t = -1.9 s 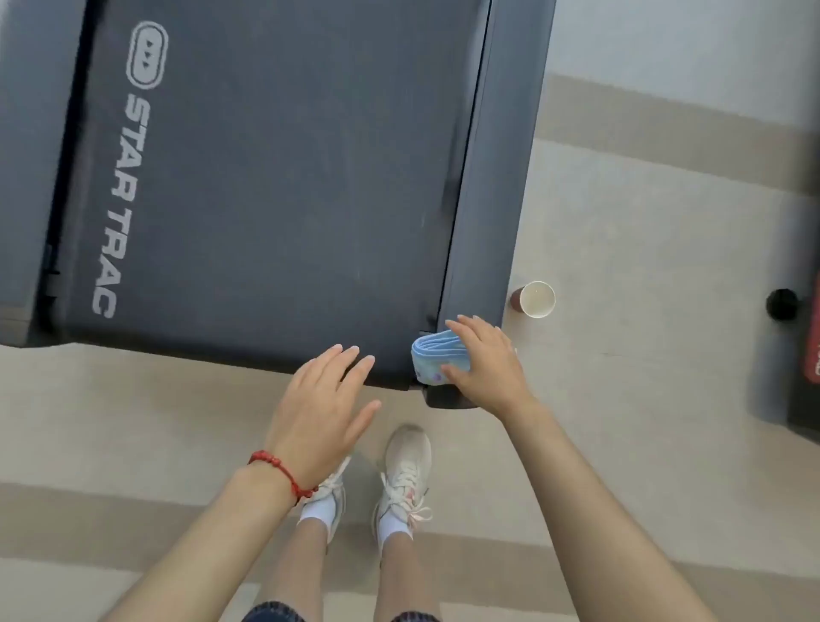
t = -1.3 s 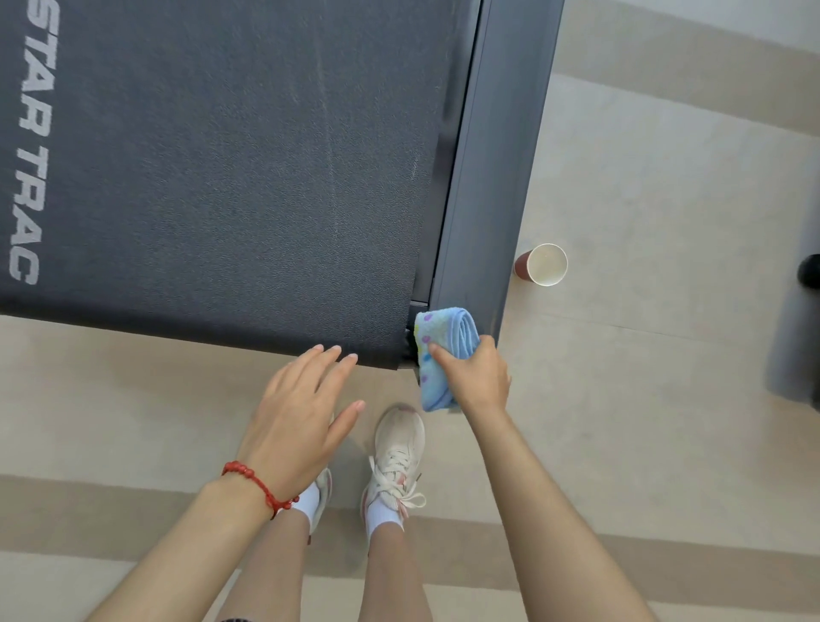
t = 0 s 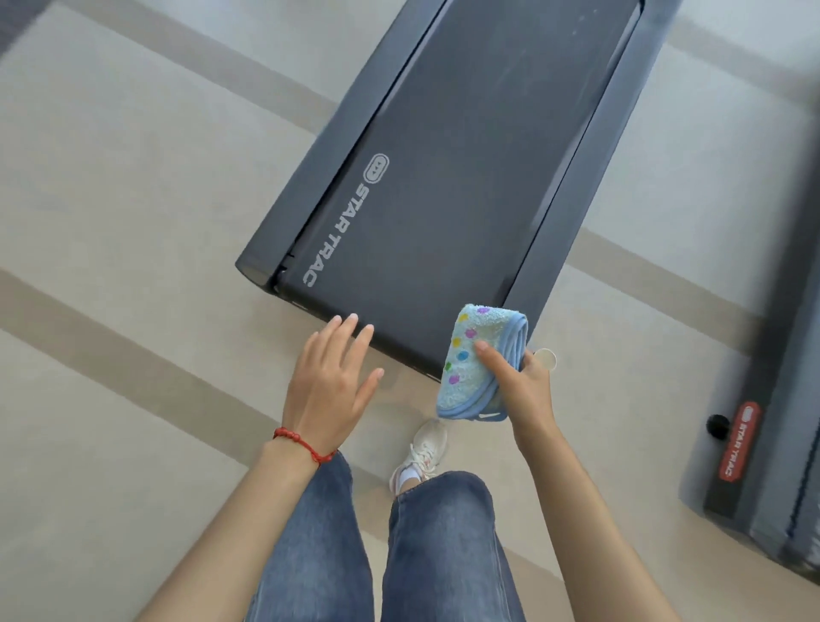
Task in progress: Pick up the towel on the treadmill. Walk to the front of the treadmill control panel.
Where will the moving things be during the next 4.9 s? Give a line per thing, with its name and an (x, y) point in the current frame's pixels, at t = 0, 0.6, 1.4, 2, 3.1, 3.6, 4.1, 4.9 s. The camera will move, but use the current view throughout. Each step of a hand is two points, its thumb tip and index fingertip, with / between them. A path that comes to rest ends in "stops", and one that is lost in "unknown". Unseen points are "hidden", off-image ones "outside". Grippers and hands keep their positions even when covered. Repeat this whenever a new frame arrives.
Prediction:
light blue polka-dot towel: (480, 362) (61, 360) outside outside outside outside outside outside
left hand: (376, 362)/(363, 329) outside outside outside outside outside outside outside
right hand: (478, 339)/(484, 337) (39, 341)/(54, 335) outside outside outside outside outside outside

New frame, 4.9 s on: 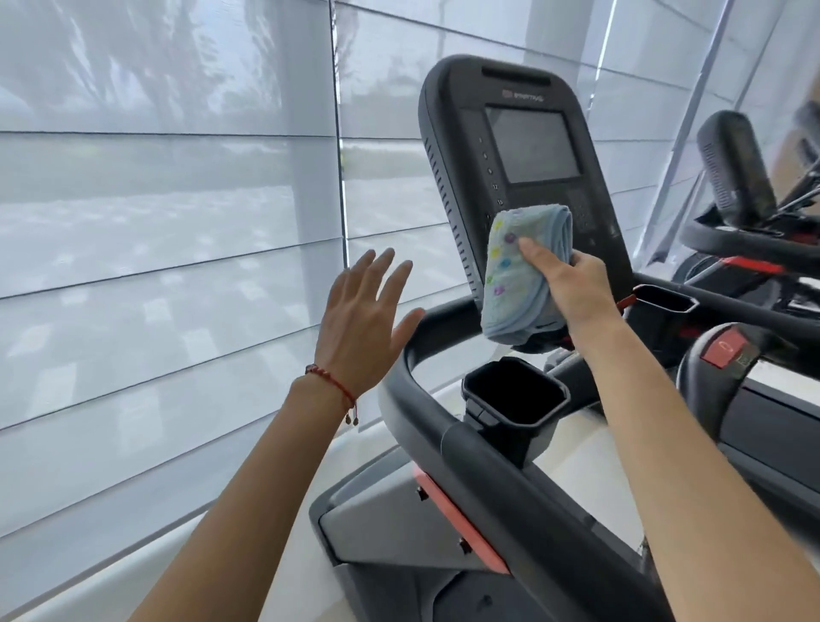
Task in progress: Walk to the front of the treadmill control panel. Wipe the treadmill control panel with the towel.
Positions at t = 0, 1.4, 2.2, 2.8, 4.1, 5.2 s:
light blue polka-dot towel: (525, 272) (508, 141) (570, 134) (535, 149) (519, 173) (494, 174)
left hand: (417, 304)/(401, 268) (487, 170)/(473, 140) (488, 167)/(473, 140) (488, 167)/(473, 138) (481, 155)/(470, 124) (453, 89)/(459, 77)
right hand: (519, 235)/(521, 248) (498, 117)/(516, 120) (569, 112)/(577, 126) (529, 136)/(538, 150) (510, 150)/(516, 165) (485, 149)/(495, 163)

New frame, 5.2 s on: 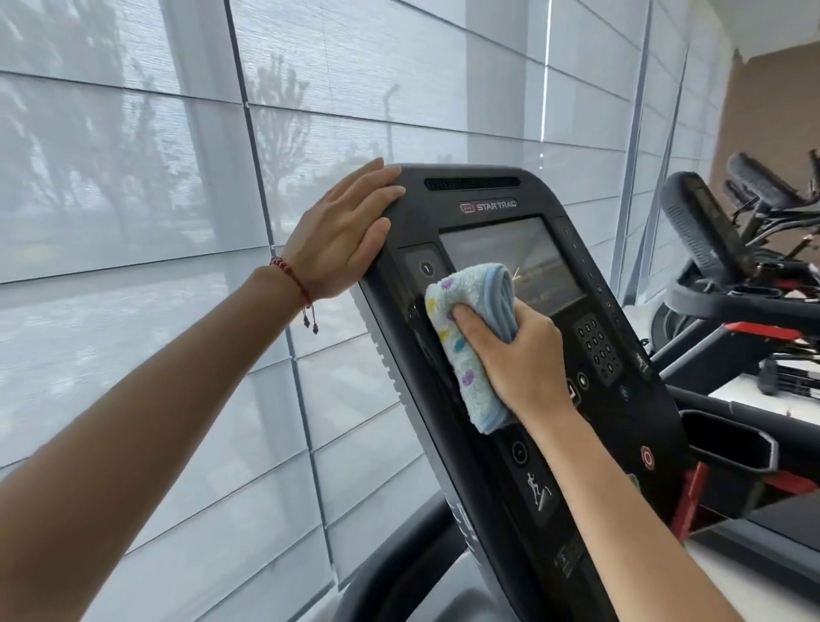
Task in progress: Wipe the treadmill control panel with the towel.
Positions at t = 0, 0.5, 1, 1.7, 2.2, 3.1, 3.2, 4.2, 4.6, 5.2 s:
light blue polka-dot towel: (471, 344) (466, 306) (472, 347) (587, 513) (562, 451) (576, 366) (605, 352) (647, 405) (666, 412) (640, 477)
left hand: (385, 215)/(395, 192) (384, 214)/(393, 193) (417, 257)/(421, 236) (439, 291)/(431, 264) (487, 382)/(473, 343) (498, 403)/(487, 359) (518, 422)/(503, 378) (541, 453)/(527, 419) (538, 449)/(531, 429) (539, 452)/(527, 428)
right hand: (451, 305)/(470, 324) (451, 268)/(466, 294) (465, 301)/(484, 329) (572, 465)/(585, 488) (545, 414)/(566, 431) (565, 339)/(575, 361) (599, 326)/(603, 346) (640, 375)/(642, 393) (652, 386)/(655, 396) (629, 442)/(635, 453)

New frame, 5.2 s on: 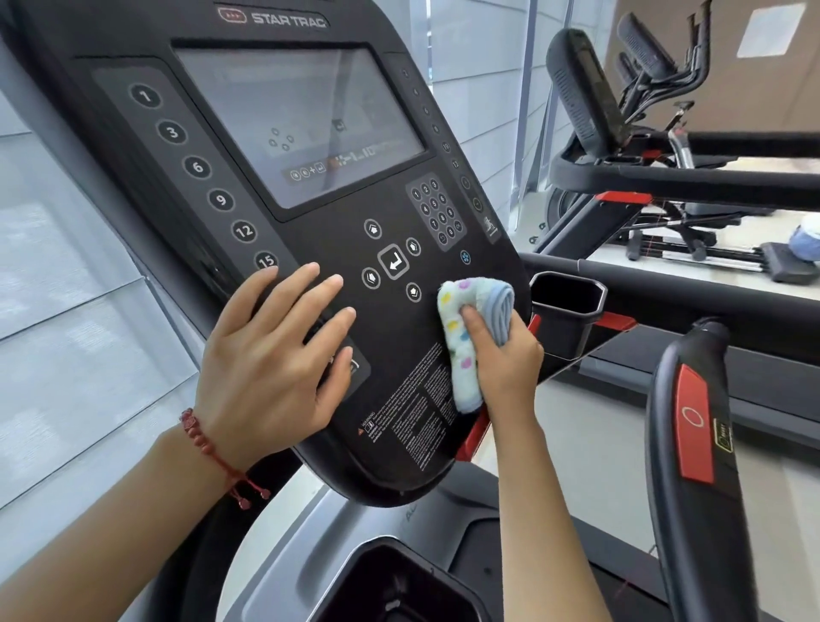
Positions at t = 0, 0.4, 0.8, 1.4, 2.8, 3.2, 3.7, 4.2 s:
light blue polka-dot towel: (471, 339) (520, 268) (505, 219) (422, 81) (483, 268) (429, 336) (272, 582) hidden
left hand: (343, 329)/(339, 306) (316, 278)/(305, 251) (243, 188)/(233, 168) (229, 190)/(237, 171) (234, 212)/(223, 183) (240, 385)/(218, 331) outside unknown
right hand: (462, 307)/(469, 317) (522, 232)/(524, 252) (505, 187)/(510, 211) (412, 38)/(432, 71) (476, 226)/(483, 251) (410, 287)/(421, 303) (190, 537)/(253, 518) unknown

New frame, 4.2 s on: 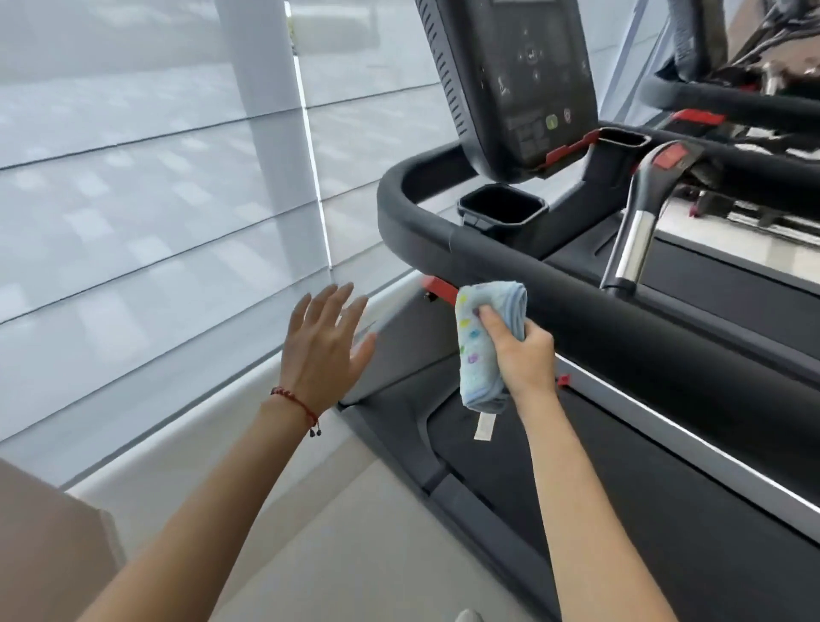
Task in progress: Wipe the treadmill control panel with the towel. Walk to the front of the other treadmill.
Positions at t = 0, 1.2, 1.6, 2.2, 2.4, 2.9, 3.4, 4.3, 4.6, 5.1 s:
light blue polka-dot towel: (488, 344) outside hidden hidden hidden hidden hidden hidden hidden outside
left hand: (370, 326)/(358, 303) outside outside unknown
right hand: (476, 307)/(481, 319) outside unknown

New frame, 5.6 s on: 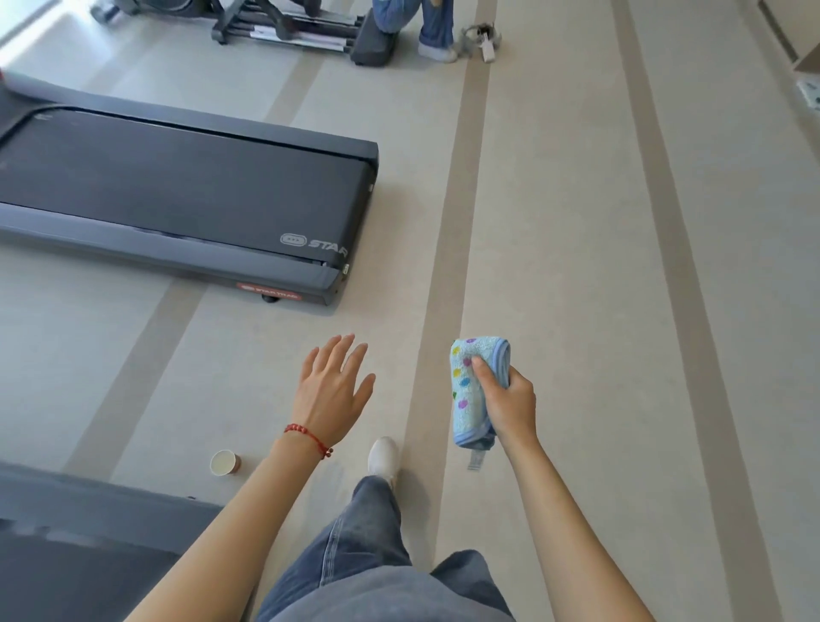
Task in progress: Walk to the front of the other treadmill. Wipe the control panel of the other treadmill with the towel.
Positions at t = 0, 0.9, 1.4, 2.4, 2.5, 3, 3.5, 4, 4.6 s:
light blue polka-dot towel: (478, 391) (355, 185) (213, 206) outside outside outside outside outside outside
left hand: (370, 373)/(357, 357) (279, 220)/(262, 240) (122, 264)/(123, 294) outside outside outside outside outside outside
right hand: (474, 356)/(475, 373) (333, 167)/(339, 173) (180, 196)/(196, 204) outside outside outside outside outside outside

